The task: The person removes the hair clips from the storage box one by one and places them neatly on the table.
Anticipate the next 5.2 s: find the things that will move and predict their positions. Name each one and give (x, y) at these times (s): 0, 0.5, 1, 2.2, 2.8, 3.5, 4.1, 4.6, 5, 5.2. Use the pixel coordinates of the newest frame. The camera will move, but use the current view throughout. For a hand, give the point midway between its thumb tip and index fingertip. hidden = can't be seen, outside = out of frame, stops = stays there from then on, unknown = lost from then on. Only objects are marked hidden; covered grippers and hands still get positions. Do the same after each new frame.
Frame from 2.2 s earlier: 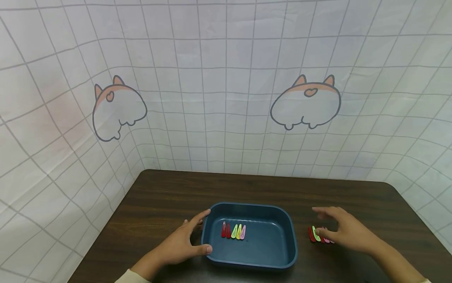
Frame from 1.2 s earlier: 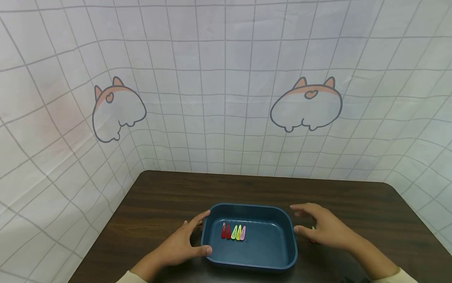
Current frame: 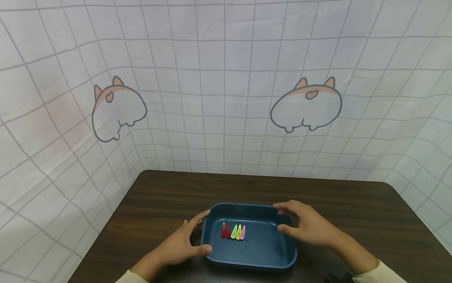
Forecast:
light pink hair clip: (243, 233) (243, 233) (243, 233) (243, 233) (243, 233) (243, 233) (243, 233) (248, 234) (251, 232) (255, 231)
right hand: (273, 213) (263, 216) (254, 219) (241, 228) (241, 231) (241, 231) (241, 231) (245, 231) (248, 229) (252, 228)

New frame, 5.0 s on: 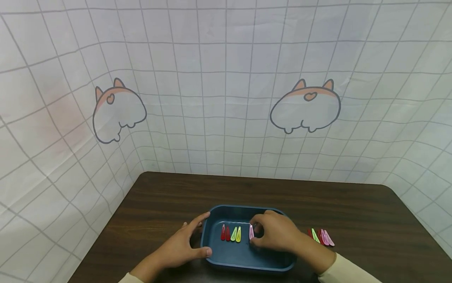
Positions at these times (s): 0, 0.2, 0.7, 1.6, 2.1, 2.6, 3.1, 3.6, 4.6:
light pink hair clip: (251, 233) (255, 232) (265, 228) (280, 223) (289, 222) (299, 224) (304, 228) (304, 232) (305, 236)
right hand: (249, 230) (252, 228) (262, 225) (276, 220) (284, 219) (295, 220) (300, 225) (299, 229) (299, 234)

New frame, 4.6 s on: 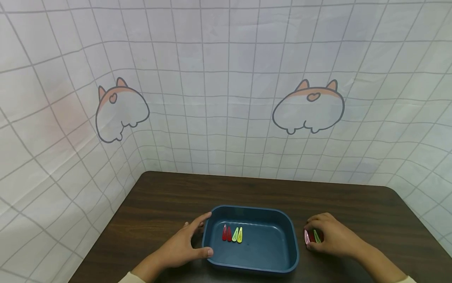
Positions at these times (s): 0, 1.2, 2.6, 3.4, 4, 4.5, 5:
right hand: (301, 235) (295, 216) (262, 218) (250, 224) (243, 232) (240, 234) (240, 236)

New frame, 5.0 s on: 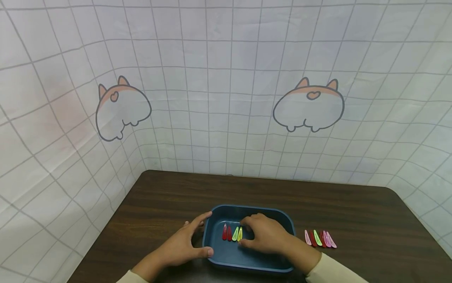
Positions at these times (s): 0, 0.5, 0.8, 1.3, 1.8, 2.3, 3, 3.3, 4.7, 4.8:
yellow hair clip: (240, 235) (241, 233) (241, 233) (241, 233) (243, 233) (248, 232) (260, 228) (265, 230) (294, 225) (296, 225)
right hand: (238, 230) (238, 230) (238, 230) (239, 231) (240, 230) (244, 229) (256, 225) (262, 226) (289, 221) (291, 220)

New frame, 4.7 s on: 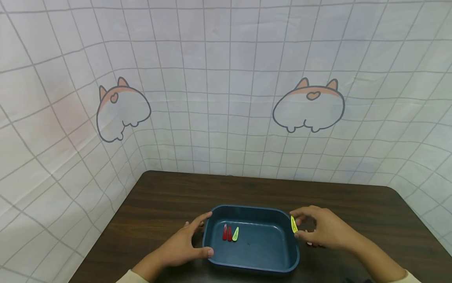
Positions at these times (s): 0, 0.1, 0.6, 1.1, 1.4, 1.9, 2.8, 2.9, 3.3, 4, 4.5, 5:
yellow hair clip: (294, 225) (296, 225) (308, 224) (317, 227) (322, 229) (329, 230) (335, 233) (335, 234) (336, 236) stops
right hand: (289, 222) (291, 221) (302, 221) (311, 223) (316, 225) (322, 226) (328, 229) (328, 230) (329, 232) (329, 236) (326, 229) (311, 217)

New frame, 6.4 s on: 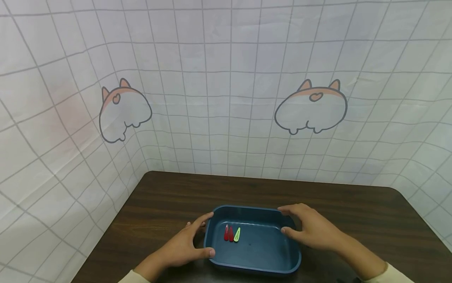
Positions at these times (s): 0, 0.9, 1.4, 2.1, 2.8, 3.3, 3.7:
right hand: (277, 217) (260, 221) (252, 220) (241, 224) (236, 225) stops

